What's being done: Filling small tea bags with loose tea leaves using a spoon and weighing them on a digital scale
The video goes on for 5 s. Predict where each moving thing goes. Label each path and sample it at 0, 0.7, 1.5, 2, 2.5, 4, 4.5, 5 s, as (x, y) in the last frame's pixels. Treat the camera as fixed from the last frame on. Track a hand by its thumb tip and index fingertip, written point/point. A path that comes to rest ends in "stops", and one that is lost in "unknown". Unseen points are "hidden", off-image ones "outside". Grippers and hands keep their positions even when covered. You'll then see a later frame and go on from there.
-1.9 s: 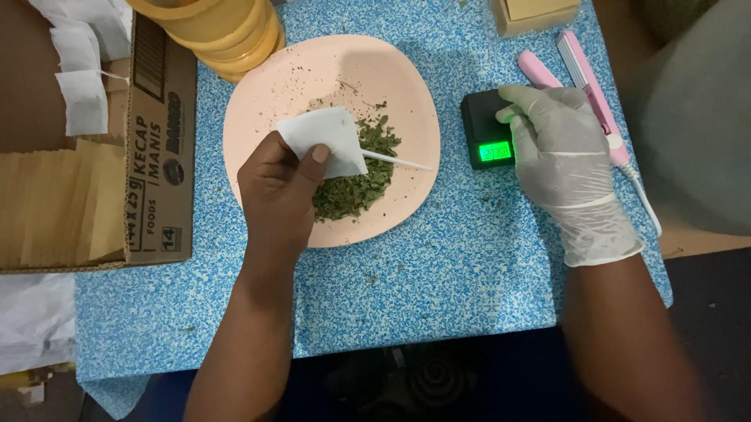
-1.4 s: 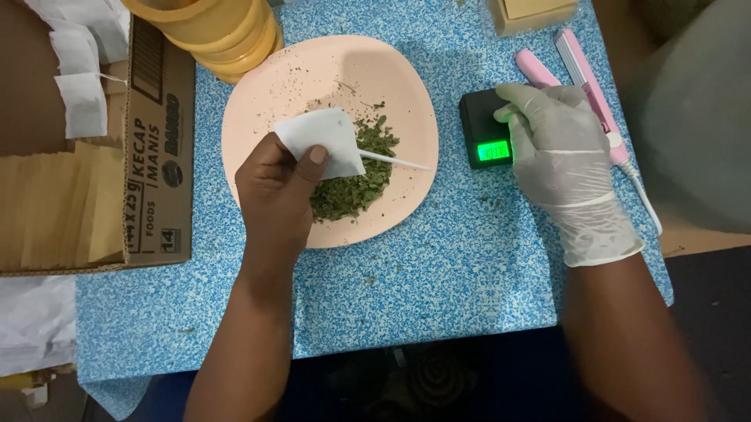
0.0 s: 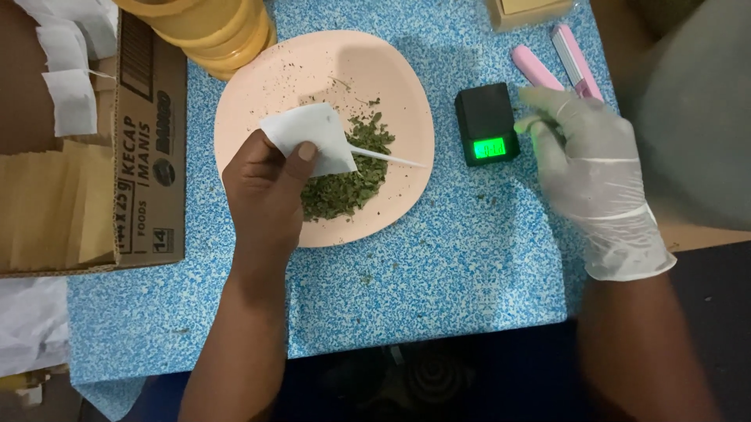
white tea bag: (311, 138) (310, 139) (348, 155) (382, 146) (506, 77) (489, 98) stops
left hand: (311, 146)/(307, 123) (311, 146)/(307, 120) (347, 162)/(344, 142) (370, 175)/(366, 155) (349, 163)/(345, 142) stops
right hand: (542, 121)/(521, 92) (537, 131)/(516, 101) (428, 178)/(421, 140) (415, 177)/(414, 152) (529, 105)/(539, 81) (541, 77)/(551, 62) stops

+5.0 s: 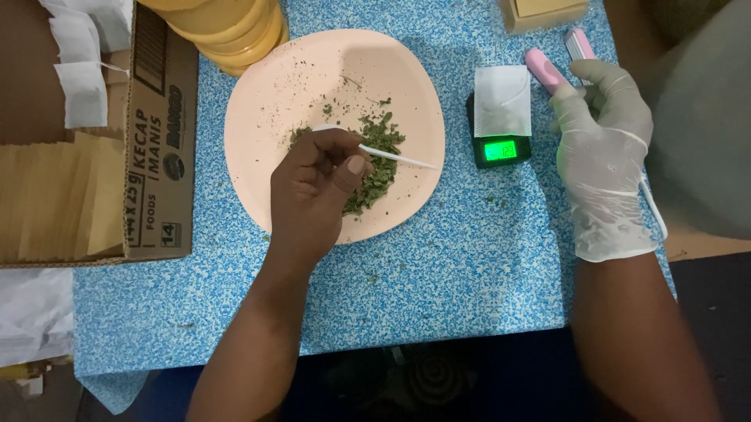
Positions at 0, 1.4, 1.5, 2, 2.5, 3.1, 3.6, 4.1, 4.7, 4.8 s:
white tea bag: (502, 101) (513, 84) (495, 84) (269, 129) (245, 123) (253, 123) (250, 122) (252, 122) stops
white plastic spoon: (378, 151) (378, 151) (378, 151) (378, 151) (368, 148) (387, 115) (367, 125) (367, 141) stops
left hand: (361, 161)/(356, 143) (329, 148)/(325, 130) (314, 143)/(310, 123) (264, 133)/(262, 158) (231, 128)/(233, 126) (234, 129)/(240, 128) (233, 128)/(234, 139) stops
right hand: (556, 84)/(568, 67) (544, 98)/(559, 58) (530, 98)/(550, 57) (336, 134)/(327, 86) (383, 155)/(389, 144) (410, 127)/(407, 109) (385, 130)/(379, 118) (386, 141)/(378, 133) (387, 141)/(379, 131) (387, 137)/(381, 128)

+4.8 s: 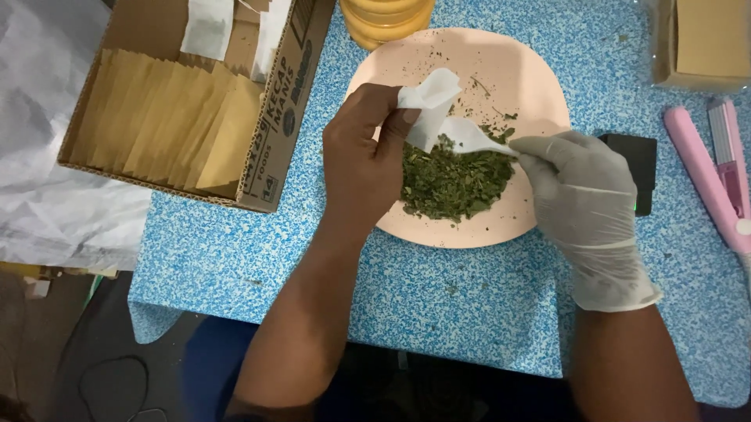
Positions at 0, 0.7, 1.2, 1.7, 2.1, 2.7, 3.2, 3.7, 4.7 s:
white tea bag: (429, 108) (430, 109) (431, 108) (430, 109) (429, 111) (457, 145) (460, 153) (461, 147) (449, 129)
white plastic spoon: (487, 144) (480, 158) (482, 154) (480, 159) (481, 154) (532, 114) (521, 120) (522, 119) (538, 99)
left hand: (409, 106)/(406, 116) (410, 108)/(409, 119) (411, 106)/(410, 117) (410, 109)/(406, 120) (410, 109)/(414, 109) (438, 135)/(431, 152) (445, 135)/(429, 160) (442, 134)/(431, 160) (447, 145)/(425, 151)
right hand: (522, 153)/(517, 142) (520, 167)/(511, 156) (519, 166)/(514, 154) (517, 172)/(508, 157) (520, 168)/(512, 156) (581, 140)/(573, 123) (571, 143)/(565, 125) (572, 141)/(567, 125) (586, 122)/(585, 114)

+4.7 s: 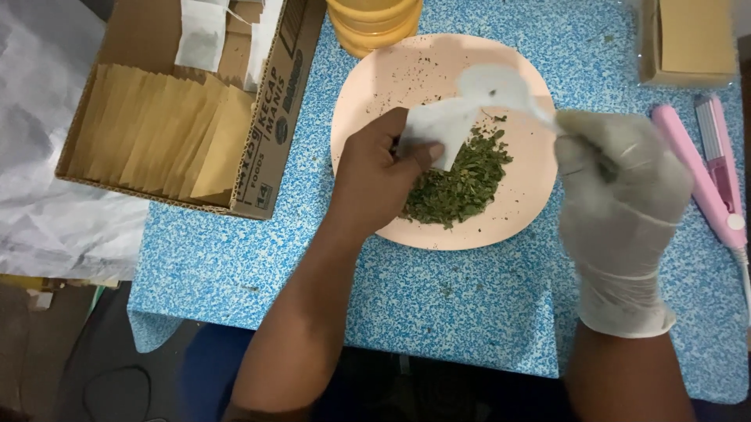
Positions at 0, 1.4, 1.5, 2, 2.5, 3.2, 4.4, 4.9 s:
white tea bag: (437, 132) (412, 114) (416, 121) (446, 151) (449, 148) (421, 94) (471, 129) (702, 88)
white plastic spoon: (523, 101) (483, 147) (497, 133) (517, 111) (505, 119) (461, 156) hidden (481, 162)
left hand: (435, 148)/(414, 155) (404, 119)/(398, 120) (410, 121)/(394, 137) (432, 143)/(405, 166) (434, 140)/(409, 167) (428, 134)/(403, 81) (473, 169)/(465, 124) (466, 151)/(464, 108)
right hand: (569, 123)/(568, 115) (520, 158)/(513, 148) (537, 150)/(530, 137) (561, 138)/(558, 120) (554, 143)/(551, 125) (493, 169)/(493, 156) (496, 165)/(501, 140) (701, 138)/outside

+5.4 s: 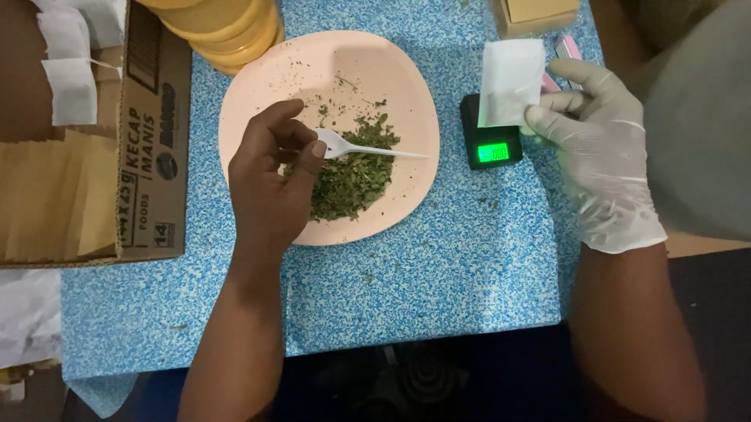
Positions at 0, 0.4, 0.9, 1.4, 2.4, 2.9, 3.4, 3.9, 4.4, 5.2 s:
white tea bag: (510, 83) (495, 102) (495, 104) (495, 104) (495, 104) (495, 104) (495, 104) (495, 104) (495, 104) (504, 76)
left hand: (318, 143)/(300, 106) (317, 143)/(303, 108) (320, 143)/(304, 109) (319, 145)/(305, 111) (320, 144)/(307, 112) (320, 145)/(307, 111) (321, 146)/(308, 111) (322, 146)/(309, 113) (322, 147)/(311, 113) (325, 146)/(316, 115)
right hand: (525, 115)/(550, 70) (512, 125)/(527, 79) (552, 88)/(551, 73) (567, 84)/(562, 71) (568, 84)/(562, 68) (568, 84)/(563, 70) (563, 86)/(560, 70) (536, 100)/(541, 83) (519, 107)/(527, 79) (531, 94)/(544, 51)

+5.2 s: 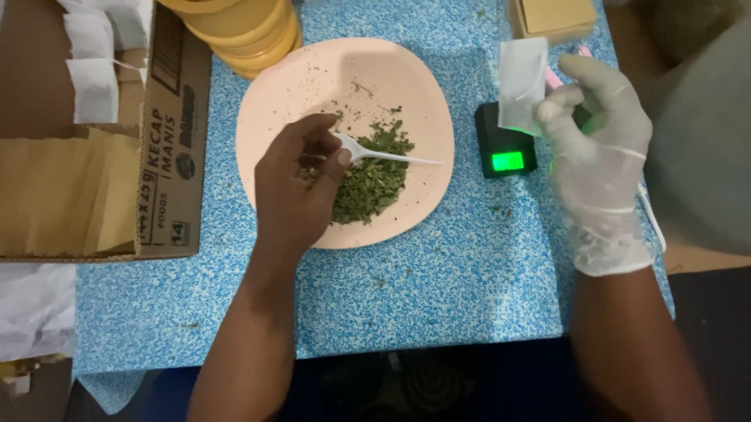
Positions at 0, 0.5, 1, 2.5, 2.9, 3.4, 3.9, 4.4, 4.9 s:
white tea bag: (522, 86) (354, 131) (298, 129) (338, 141) (343, 136) (341, 135) stops
white plastic spoon: (379, 155) (367, 154) (357, 153) (382, 126) (385, 125) (384, 131) (385, 133) (384, 135) (380, 137)
left hand: (344, 150)/(336, 120) (330, 147)/(335, 116) (269, 130)/(273, 120) (325, 155)/(304, 105) (318, 149)/(298, 107) (308, 141)/(309, 123) (312, 143)/(306, 119) stops
right hand: (548, 104)/(564, 63) (390, 151)/(397, 110) (377, 153)/(381, 144) (406, 120)/(404, 115) (410, 117)/(408, 113) (407, 127)/(407, 118) (407, 129)/(406, 120) (406, 133)/(404, 121) (406, 136)/(398, 125)

